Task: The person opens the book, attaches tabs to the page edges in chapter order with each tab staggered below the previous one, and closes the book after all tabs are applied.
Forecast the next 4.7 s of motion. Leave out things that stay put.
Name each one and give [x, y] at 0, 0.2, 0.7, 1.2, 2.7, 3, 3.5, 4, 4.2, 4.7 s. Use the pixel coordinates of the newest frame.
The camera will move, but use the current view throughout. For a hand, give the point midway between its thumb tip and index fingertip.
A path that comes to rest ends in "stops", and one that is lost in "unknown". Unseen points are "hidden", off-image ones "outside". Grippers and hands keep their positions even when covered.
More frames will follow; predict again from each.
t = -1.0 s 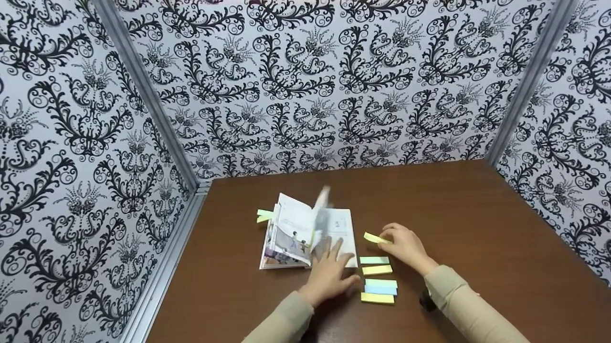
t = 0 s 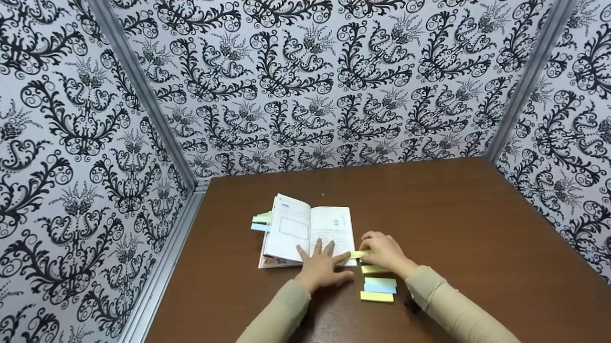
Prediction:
left hand: [355, 266] [355, 267] [353, 267] [359, 264] [301, 258] [286, 254] [261, 261] [271, 268] [269, 265] [265, 266]
right hand: [362, 259] [363, 259] [371, 258] [370, 263] [311, 265] stops

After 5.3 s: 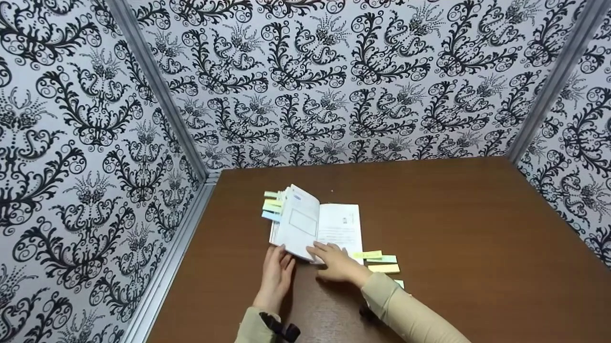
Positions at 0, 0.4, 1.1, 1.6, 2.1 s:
left hand: [280, 248] [294, 240] [293, 236] [296, 230] [320, 223]
right hand: [313, 263] [315, 262] [313, 258] [314, 254] [338, 263]

